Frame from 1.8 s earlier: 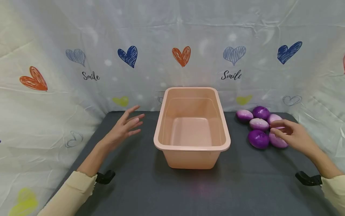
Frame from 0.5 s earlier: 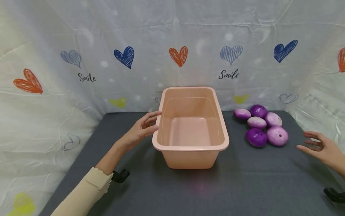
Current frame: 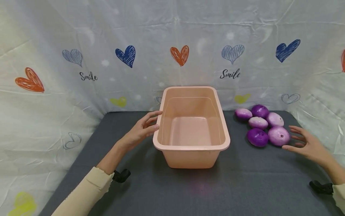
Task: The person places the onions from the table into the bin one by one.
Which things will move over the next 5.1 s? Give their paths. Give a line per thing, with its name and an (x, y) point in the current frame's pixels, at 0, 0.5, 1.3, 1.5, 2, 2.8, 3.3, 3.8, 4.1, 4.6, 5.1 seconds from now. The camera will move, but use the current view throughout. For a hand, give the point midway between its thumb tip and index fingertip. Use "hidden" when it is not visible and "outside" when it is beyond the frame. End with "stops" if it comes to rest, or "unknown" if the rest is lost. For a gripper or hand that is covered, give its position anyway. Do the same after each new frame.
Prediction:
purple onion: (279, 136) (279, 136) (277, 135) (277, 135) (279, 134) (275, 116) (251, 109) (239, 101) (233, 101) (221, 102) (208, 114)
right hand: (272, 135) (266, 134) (264, 133) (263, 133) (265, 132) (262, 115) (240, 108) (227, 101) (222, 100) (210, 102) (210, 102)

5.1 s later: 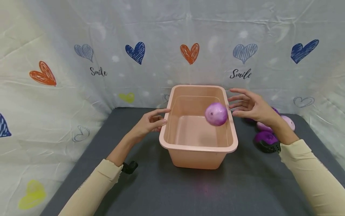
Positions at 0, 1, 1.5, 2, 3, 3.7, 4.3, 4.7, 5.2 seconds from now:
purple onion: (216, 114) (197, 145) stops
purple onion: (265, 140) (265, 140) (265, 140) (265, 140) (266, 141) (265, 133) (263, 117) (255, 108) (242, 98)
right hand: (219, 103) (264, 120) (273, 132) (265, 137) (252, 139) (254, 131) (252, 115) (244, 106) (231, 96)

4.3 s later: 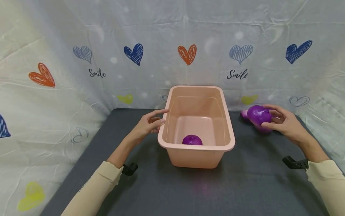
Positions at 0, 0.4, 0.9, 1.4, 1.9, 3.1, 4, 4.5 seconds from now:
purple onion: (259, 116) (251, 107) (238, 97) (225, 99) (200, 137) stops
right hand: (249, 114) (240, 106) (228, 96) (216, 98) (218, 100) (252, 114) (273, 123) (277, 123)

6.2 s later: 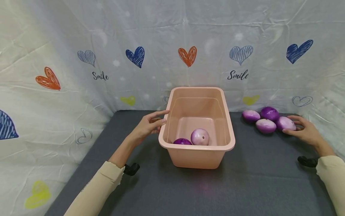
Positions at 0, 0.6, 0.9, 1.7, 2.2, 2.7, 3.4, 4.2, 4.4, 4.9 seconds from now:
purple onion: (286, 125) (287, 124) (285, 118) (270, 112) (252, 107) (235, 97) (219, 98) (207, 145) stops
right hand: (270, 123) (273, 121) (272, 116) (259, 110) (241, 105) (224, 96) (210, 96) (238, 102) (250, 106) (264, 114)

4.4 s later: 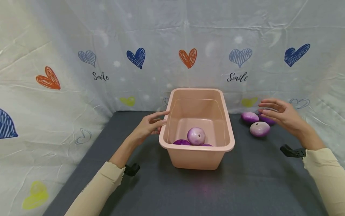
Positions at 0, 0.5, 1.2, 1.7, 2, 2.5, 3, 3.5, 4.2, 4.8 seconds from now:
purple onion: (260, 129) (260, 129) (260, 129) (259, 130) (261, 129) (268, 119) (260, 111) (243, 104) (222, 102) (208, 131)
right hand: (249, 107) (262, 115) (250, 126) (245, 127) (249, 126) (254, 116) (248, 108) (231, 101) (212, 100) (214, 102)

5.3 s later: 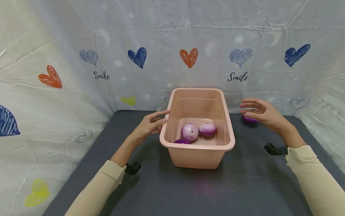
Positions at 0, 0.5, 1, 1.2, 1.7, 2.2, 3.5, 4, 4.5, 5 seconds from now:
purple onion: (268, 116) (268, 116) (268, 116) (268, 116) (268, 116) (268, 116) (269, 116) (273, 117) (268, 116) (260, 113)
right hand: (230, 108) (252, 115) (271, 118) (272, 118) (267, 117) (261, 115) (253, 116) (256, 116) (254, 115) (248, 112)

